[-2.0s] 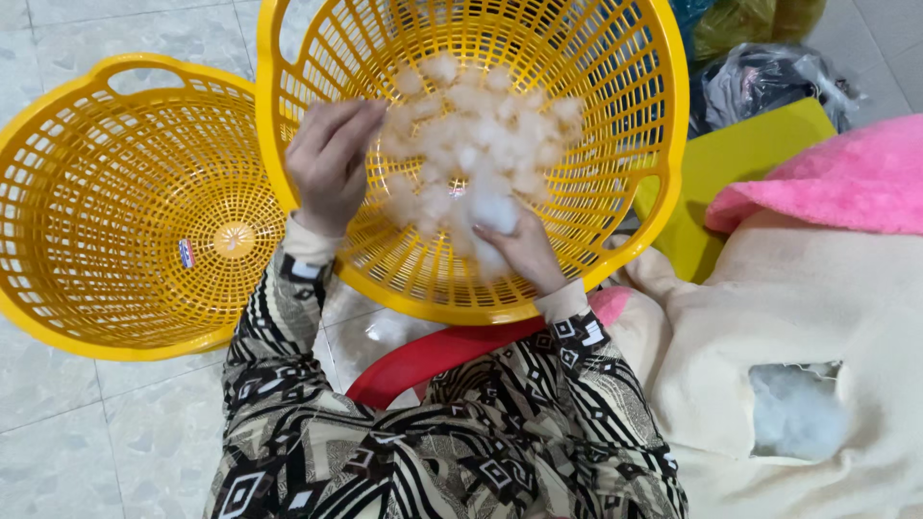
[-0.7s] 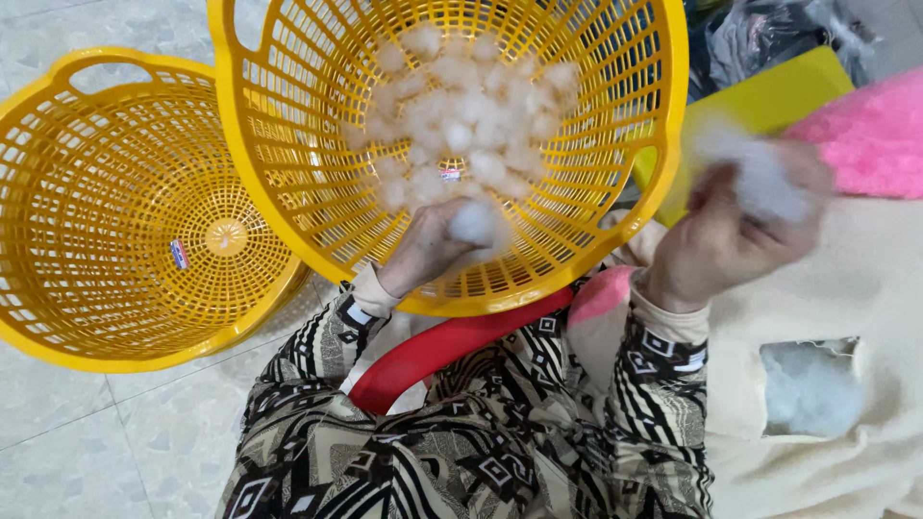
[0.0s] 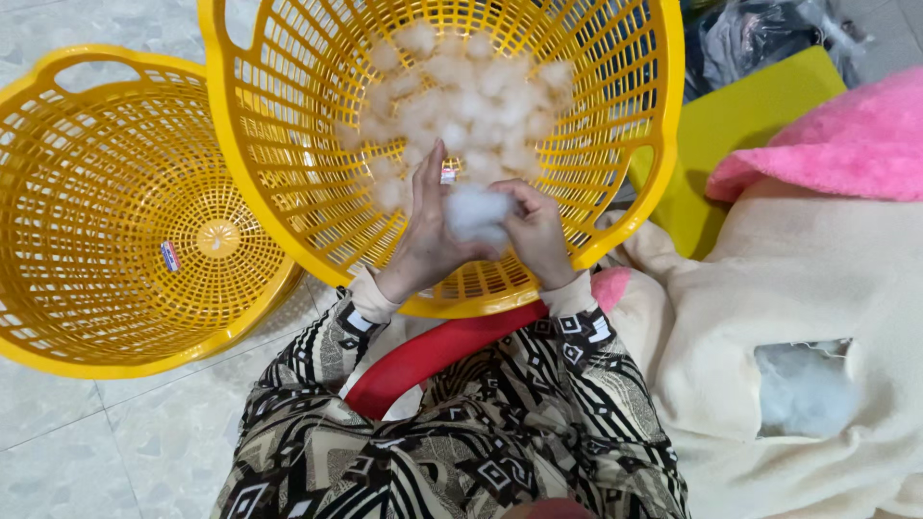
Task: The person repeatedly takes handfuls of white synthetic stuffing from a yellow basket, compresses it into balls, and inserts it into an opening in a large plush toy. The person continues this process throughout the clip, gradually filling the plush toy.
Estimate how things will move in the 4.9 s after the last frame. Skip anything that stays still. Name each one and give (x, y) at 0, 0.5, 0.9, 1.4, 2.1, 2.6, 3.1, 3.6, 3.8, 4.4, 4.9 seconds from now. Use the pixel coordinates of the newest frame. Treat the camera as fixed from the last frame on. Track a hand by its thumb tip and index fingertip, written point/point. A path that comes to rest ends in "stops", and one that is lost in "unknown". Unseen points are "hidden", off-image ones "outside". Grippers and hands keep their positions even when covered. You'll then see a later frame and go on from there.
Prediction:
wad of white stuffing: (477, 215) (475, 198) (469, 212) (494, 212) (502, 213) (506, 192) (482, 202) (474, 228) (471, 231) (476, 245) (469, 209)
left hand: (494, 255)/(430, 148) (459, 200)/(451, 145) (437, 183)/(464, 164) (369, 130)/(379, 57) (421, 116)/(433, 96) (494, 183)/(483, 130) (486, 216)/(480, 190) (479, 230)/(469, 221) (478, 233)/(462, 226) (469, 244)/(459, 246) (467, 221)/(459, 189)
right hand: (497, 216)/(484, 191) (457, 233)/(479, 165) (466, 223)/(465, 211) (483, 208)/(488, 183) (484, 215)/(516, 166) (510, 188)/(521, 166) (516, 197)/(513, 167) (476, 213)/(475, 212) (473, 215)/(472, 214) (533, 183)/(533, 188) (531, 198)/(534, 135)

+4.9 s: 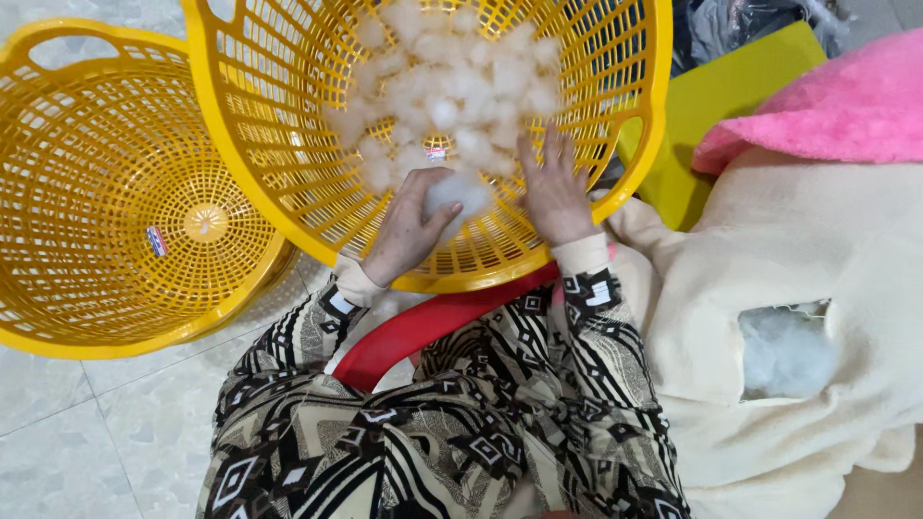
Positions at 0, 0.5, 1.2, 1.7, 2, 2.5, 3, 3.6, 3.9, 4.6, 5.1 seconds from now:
wad of white stuffing: (457, 196) (458, 180) (440, 191) (464, 193) (459, 199) (455, 220) (455, 209) (476, 175) (444, 179) (462, 216) (437, 203)
left hand: (456, 208)/(447, 177) (441, 191)/(428, 163) (392, 162)/(397, 152) (342, 141)/(311, 60) (413, 166)/(402, 100) (455, 204)/(467, 196) (396, 69)/(420, 22) (460, 203)/(454, 149) (455, 195)/(442, 140) (461, 221)/(462, 223) (446, 194)/(446, 183)
right hand: (519, 185)/(520, 121) (446, 218)/(478, 142) (455, 212)/(448, 189) (460, 211)/(455, 186) (449, 217)/(456, 188) (454, 214)/(448, 203) (447, 220)/(455, 206) (455, 213)/(506, 150) (472, 215)/(498, 147) (502, 188)/(501, 188) (499, 135)/(536, 62)

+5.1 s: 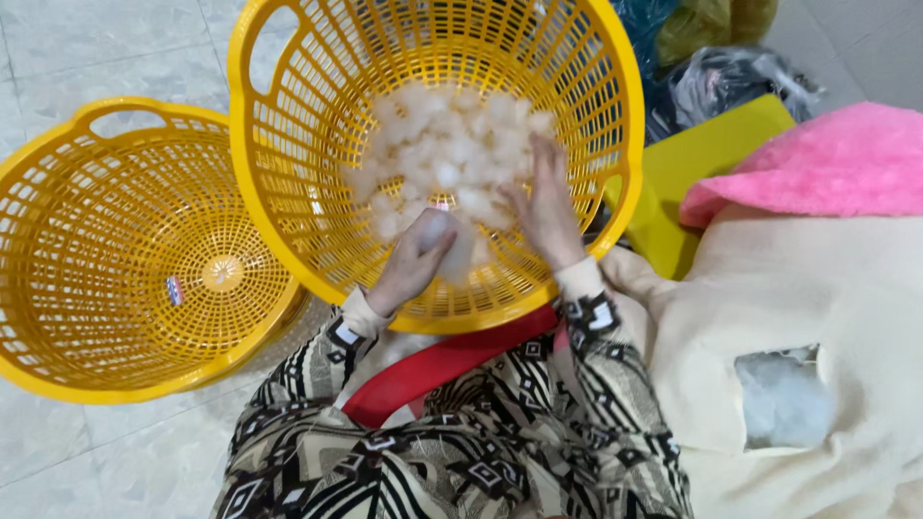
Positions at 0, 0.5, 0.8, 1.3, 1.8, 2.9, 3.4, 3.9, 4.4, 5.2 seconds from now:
wad of white stuffing: (446, 239) (451, 227) (442, 234) (476, 226) (460, 225) (449, 230) (438, 220) (450, 234) (405, 132) hidden
left hand: (454, 231)/(454, 221) (444, 230)/(444, 193) (424, 215)/(444, 199) (398, 191)/(390, 120) (457, 235)/(451, 212) (450, 238)/(444, 220) (434, 234)/(432, 193) (459, 249)/(446, 238) (396, 155)/(390, 131) (762, 359)/(803, 352)
right hand: (501, 180)/(532, 119) (444, 244)/(437, 229) (450, 252)/(441, 250) (477, 221)/(478, 214) (467, 232)/(473, 201) (520, 165)/(523, 91) (495, 216)/(506, 164) (465, 270)/(493, 208) (476, 269)/(479, 249) (879, 506)/outside

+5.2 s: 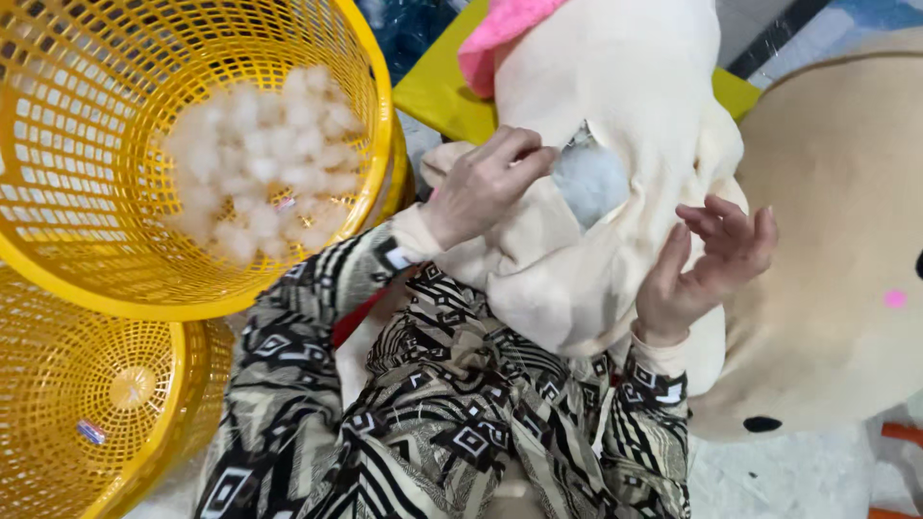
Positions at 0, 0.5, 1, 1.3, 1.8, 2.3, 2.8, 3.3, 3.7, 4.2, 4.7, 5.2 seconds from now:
clump of white stuffing: (590, 180) (601, 193) (598, 131) (572, 157) (596, 148) (598, 119) (278, 127) (273, 183) (271, 204) (263, 208) (152, 233) (252, 219)
left hand: (539, 177)/(552, 151) (601, 208)/(593, 182) (571, 140)/(589, 110) (567, 165)/(561, 146) (583, 226)/(613, 111) (572, 130)/(597, 111) (304, 154)/(269, 94) (274, 211)/(264, 182) (275, 212)/(271, 195) (274, 219)/(272, 201) (170, 225)/(158, 212) (254, 220)/(254, 205)
right hand: (678, 226)/(757, 215) (612, 234)/(672, 206) (554, 245)/(646, 200) (541, 230)/(625, 169) (610, 180)/(606, 162) (552, 210)/(632, 122) (513, 163)/(532, 97) (290, 197)/(270, 175) (294, 219)/(263, 153) (299, 163)/(282, 163) (319, 197)/(274, 181) (270, 217)/(251, 146)

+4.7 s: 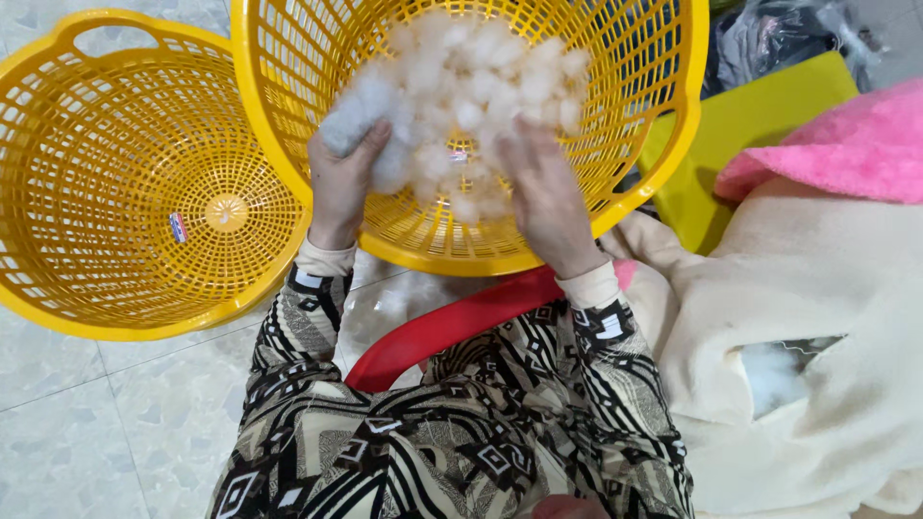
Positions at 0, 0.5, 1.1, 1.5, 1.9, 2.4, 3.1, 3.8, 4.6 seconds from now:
clump of white stuffing: (368, 127) (457, 172) (460, 183) (418, 149) (474, 175) (471, 218) (481, 193) (472, 213) (477, 192)
left hand: (387, 129)/(383, 106) (460, 175)/(465, 157) (456, 185)/(461, 171) (422, 144)/(421, 127) (450, 170)/(466, 149) (423, 157)/(429, 151) (472, 182)/(475, 135) (379, 88)/(388, 68) (495, 200)/(489, 151)
right hand: (531, 198)/(509, 157) (481, 191)/(529, 121) (518, 210)/(502, 193) (582, 157)/(581, 97) (458, 210)/(530, 113) (472, 203)/(464, 192) (468, 214)/(492, 157) (484, 211)/(479, 198) (484, 200)/(491, 174)

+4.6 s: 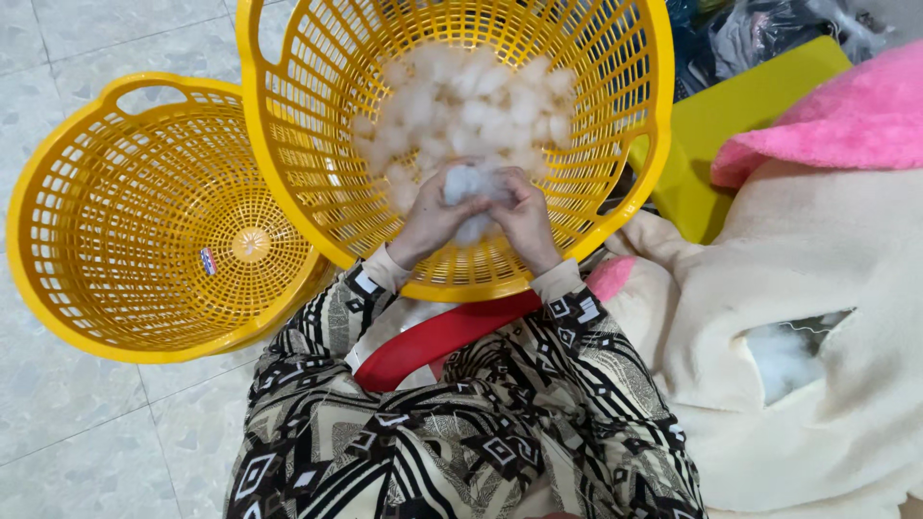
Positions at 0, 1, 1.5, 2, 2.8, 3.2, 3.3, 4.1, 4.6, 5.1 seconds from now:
clump of white stuffing: (475, 195) (476, 212) (486, 221) (449, 201) (471, 236) (479, 229) (448, 243) (458, 213) (460, 204) (481, 194)
left hand: (492, 200)/(483, 154) (471, 210)/(483, 200) (475, 226)/(488, 217) (459, 210)/(441, 176) (470, 230)/(464, 229) (469, 233)/(466, 236) (444, 239)/(455, 232) (440, 202)/(454, 184) (436, 208)/(439, 195) (320, 132)/(319, 115)
right hand: (482, 202)/(486, 176) (499, 193)/(494, 193) (526, 188)/(521, 188) (653, 128)/(663, 117) (474, 213)/(475, 208) (527, 173)/(526, 177) (656, 106)/(645, 123) (496, 177)/(495, 139) (463, 213)/(451, 196) (470, 205)/(468, 189)

